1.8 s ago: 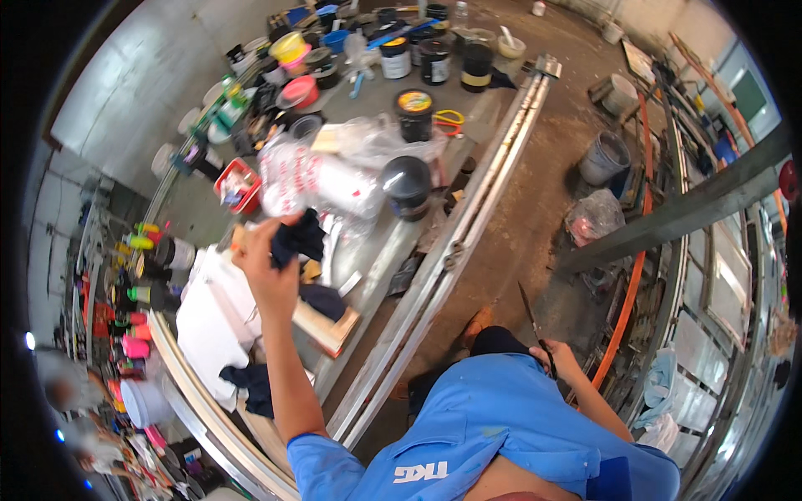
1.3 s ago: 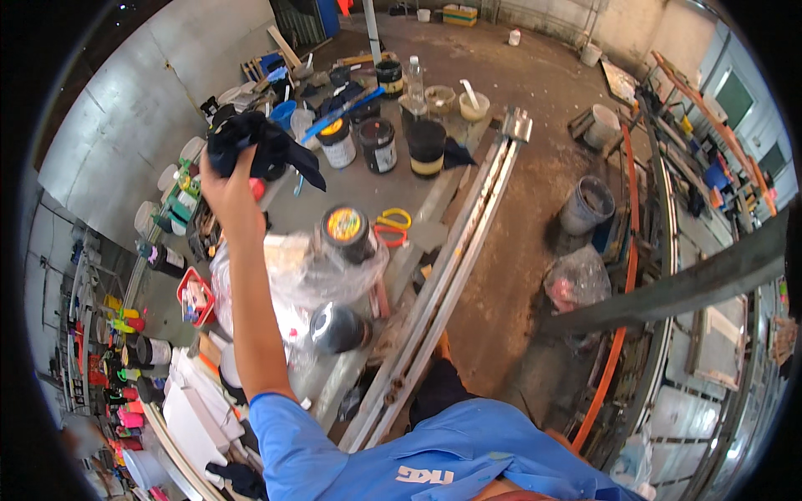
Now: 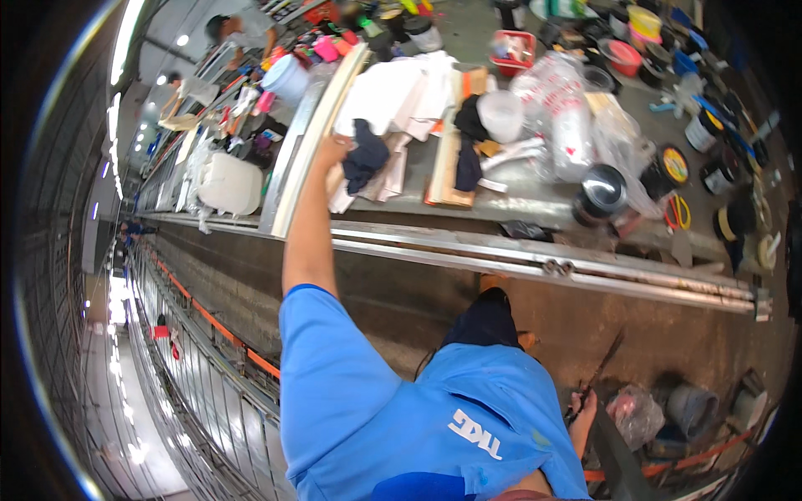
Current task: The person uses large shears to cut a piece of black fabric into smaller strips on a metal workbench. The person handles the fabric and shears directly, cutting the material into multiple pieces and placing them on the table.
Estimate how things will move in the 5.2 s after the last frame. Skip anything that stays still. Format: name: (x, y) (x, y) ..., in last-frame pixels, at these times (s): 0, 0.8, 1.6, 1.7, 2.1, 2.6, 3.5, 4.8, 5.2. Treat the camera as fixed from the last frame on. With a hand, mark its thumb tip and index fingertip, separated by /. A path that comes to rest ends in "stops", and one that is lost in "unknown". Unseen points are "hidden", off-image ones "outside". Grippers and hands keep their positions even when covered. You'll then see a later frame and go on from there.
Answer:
large black-handled shears: (595, 376) (439, 217) (325, 97) (319, 102) (308, 76) (407, 91) (404, 173) (298, 148) (312, 132)
dark navy fabric piece: (363, 154) (295, 98) (274, 137) (283, 141) (276, 131) (376, 169) (316, 154) (255, 115) (321, 95)
left hand: (353, 144)/(348, 138) (284, 72)/(287, 77) (251, 93)/(264, 102) (254, 100)/(265, 108) (257, 112)/(265, 115) (334, 206)/(344, 203) (302, 127)/(305, 123) (232, 136)/(231, 130) (250, 137)/(248, 121)
right hand: (574, 394)/(582, 387) (420, 237)/(440, 221) (304, 147)/(325, 118) (303, 148)/(323, 121) (294, 105)/(310, 72) (400, 128)/(416, 108) (390, 209)/(408, 186) (293, 169)/(297, 165) (305, 158)/(315, 156)

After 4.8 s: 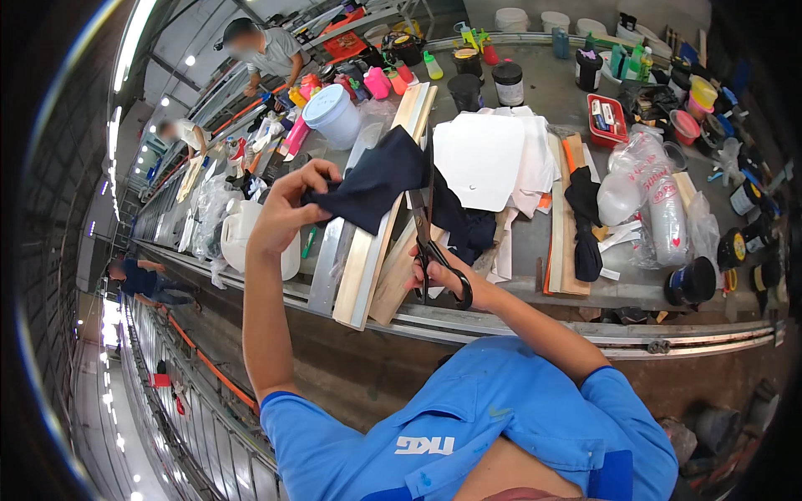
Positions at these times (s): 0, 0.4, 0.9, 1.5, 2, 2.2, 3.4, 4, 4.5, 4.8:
large black-handled shears: (424, 233) (452, 214) (487, 217) (438, 242) (445, 207) (459, 217) (430, 209) (447, 192) (466, 210) (569, 216)
dark navy fabric piece: (380, 179) (447, 156) (435, 170) (446, 186) (424, 169) (373, 182) (417, 99) (430, 146) (428, 189) (409, 237)
left hand: (328, 206)/(322, 193) (325, 198)/(318, 173) (413, 171)/(414, 176) (415, 136)/(412, 136) (398, 159)/(396, 167) (386, 145)/(390, 149) (418, 81)/(404, 76) (394, 124)/(400, 127) (417, 153)/(432, 166) (424, 217)/(424, 208)
right hand: (430, 269)/(412, 253) (459, 258)/(445, 244) (487, 265)/(475, 248) (452, 287)/(432, 277) (438, 238)/(440, 250) (451, 257)/(458, 257) (441, 254)/(413, 248) (451, 228)/(430, 233) (457, 246)/(458, 251) (544, 257)/(546, 242)

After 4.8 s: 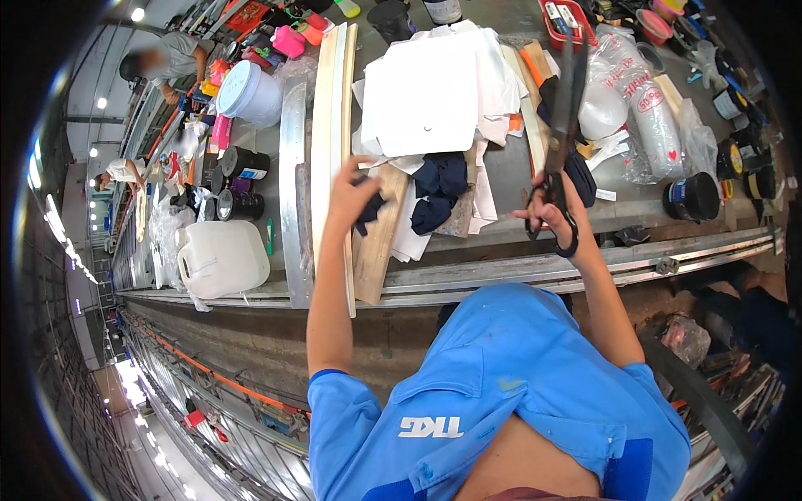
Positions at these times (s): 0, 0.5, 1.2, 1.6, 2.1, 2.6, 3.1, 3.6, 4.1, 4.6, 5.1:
large black-handled shears: (558, 150) (558, 203) (348, 243) (353, 183) (349, 200) (384, 221) (356, 178) (368, 193) (523, 149) (590, 205) (577, 206)
dark navy fabric piece: (368, 207) (402, 154) (249, 70) (278, 134) (324, 186) (258, 117) (279, 169) (350, 177) (324, 159) (378, 141) (402, 132)
small dark fabric scrap: (429, 215) (429, 215) (429, 215) (429, 215) (429, 215) (429, 215) (429, 215) (429, 215) (429, 215) (429, 215) (443, 206)
left hand: (379, 179)/(377, 169) (377, 144)/(367, 143) (184, 25)/(182, 18) (228, 109)/(228, 96) (313, 173)/(334, 151) (224, 86)/(248, 82) (257, 160)/(264, 131) (313, 166)/(362, 145) (303, 137)/(304, 134) (382, 151)/(369, 152) (431, 201)/(421, 200)
right hand: (537, 208)/(533, 183) (539, 251)/(541, 229) (388, 307)/(348, 287) (374, 256)/(348, 237) (369, 263)/(354, 255) (409, 315)/(382, 276) (380, 231)/(354, 235) (397, 253)/(374, 242) (510, 199)/(499, 184) (582, 234)/(568, 233) (566, 238)/(555, 239)

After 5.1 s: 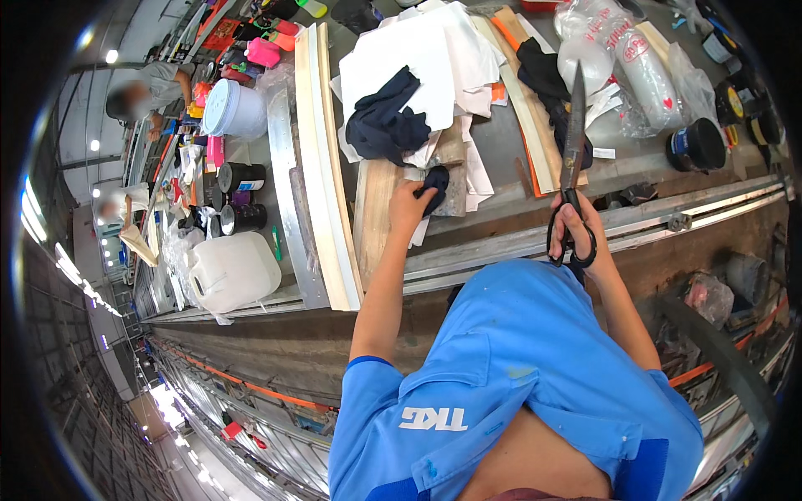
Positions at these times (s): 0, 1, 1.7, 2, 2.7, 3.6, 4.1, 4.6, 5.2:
large black-handled shears: (570, 169) (348, 220) (389, 179) (419, 169) (576, 201) (577, 206) (590, 208) (637, 250) (723, 309)
dark navy fabric piece: (386, 123) (386, 123) (386, 123) (386, 123) (395, 112) (312, 147) (329, 164) (524, 271) (682, 291)
small dark fabric scrap: (434, 188) (244, 79) (314, 178) (345, 178) hidden hidden hidden hidden hidden
left hand: (426, 184)/(416, 184) (223, 62)/(228, 51) (347, 136)/(380, 143) (373, 152)/(400, 168) (430, 132)/(380, 112) (271, 148)/(285, 137) (286, 161)/(303, 138) (539, 258)/(542, 251) (700, 314)/(703, 299)
right hand: (563, 205)/(553, 207) (387, 294)/(348, 258) (412, 215)/(402, 221) (430, 203)/(432, 208) (565, 242)/(572, 234) (574, 226)/(575, 224) (585, 241)/(589, 233) (618, 282)/(619, 279) (716, 313)/(709, 314)

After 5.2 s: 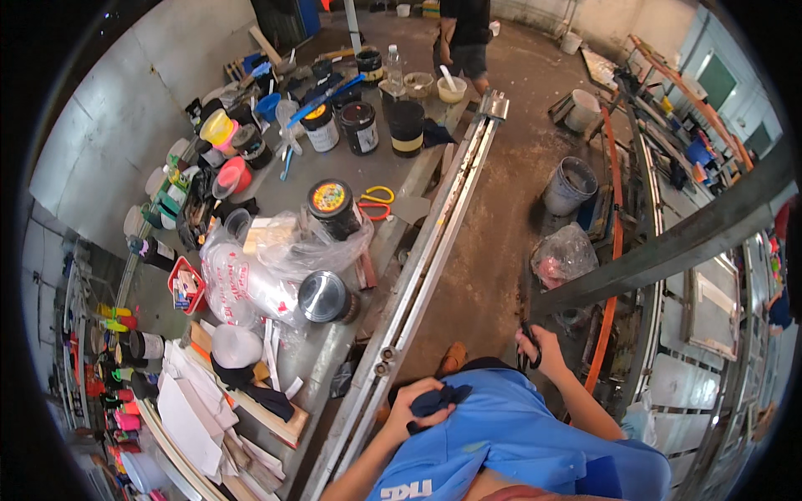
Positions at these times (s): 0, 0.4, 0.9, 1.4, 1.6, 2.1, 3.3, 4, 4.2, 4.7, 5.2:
large black-handled shears: (526, 319) (538, 310) hidden hidden hidden hidden (677, 390) (668, 376) (668, 374) (683, 393) (683, 393)
dark navy fabric piece: (435, 403) (372, 179) outside (346, 77) hidden hidden hidden hidden hidden hidden hidden
light blue cloth: (639, 422) (639, 422) (639, 422) (639, 422) (639, 422) (639, 422) (631, 434) (631, 447) (628, 443) (648, 443) (651, 444)
pale pink paper slip: hidden hidden hidden hidden hidden hidden (635, 475) outside outside outside outside
left hand: (452, 414)/(447, 398) (400, 152)/(381, 141) outside (319, 67)/(311, 65) (354, 36)/(354, 32) (594, 217)/(596, 219) (659, 382)/(666, 376) (649, 370)/(661, 361) (649, 369)/(660, 359) (625, 497)/(627, 495) (632, 487)/(630, 487)
right hand: (520, 336)/(519, 341) (535, 333)/(537, 334) (549, 313)/(548, 317) (548, 308)/(546, 315) (536, 346)/(533, 353) (464, 394)/(459, 395) (620, 472)/(623, 478) outside outside outside outside

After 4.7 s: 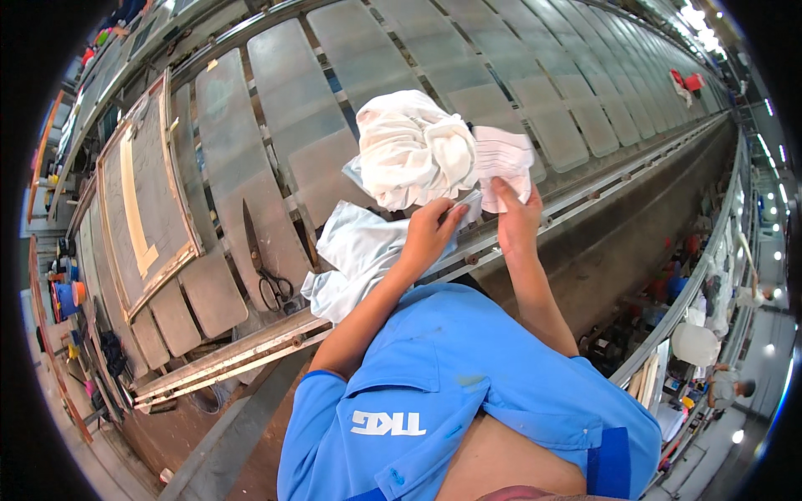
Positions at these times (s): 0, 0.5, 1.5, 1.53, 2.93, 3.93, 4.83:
pale pink paper slip: (504, 165) (503, 181) (473, 238) (464, 233) (466, 251) (458, 267) (458, 288)
left hand: (461, 216)/(452, 203) (443, 235)/(442, 226) (435, 238)/(433, 231) (434, 238)/(431, 231) (435, 243)/(436, 235) (438, 251)/(430, 251) (440, 269)/(441, 265)
right hand: (496, 180)/(507, 165) (495, 194)/(507, 172) (461, 236)/(465, 218) (460, 238)/(463, 221) (460, 249)/(469, 241) (452, 259)/(455, 251) (457, 271)/(457, 265)

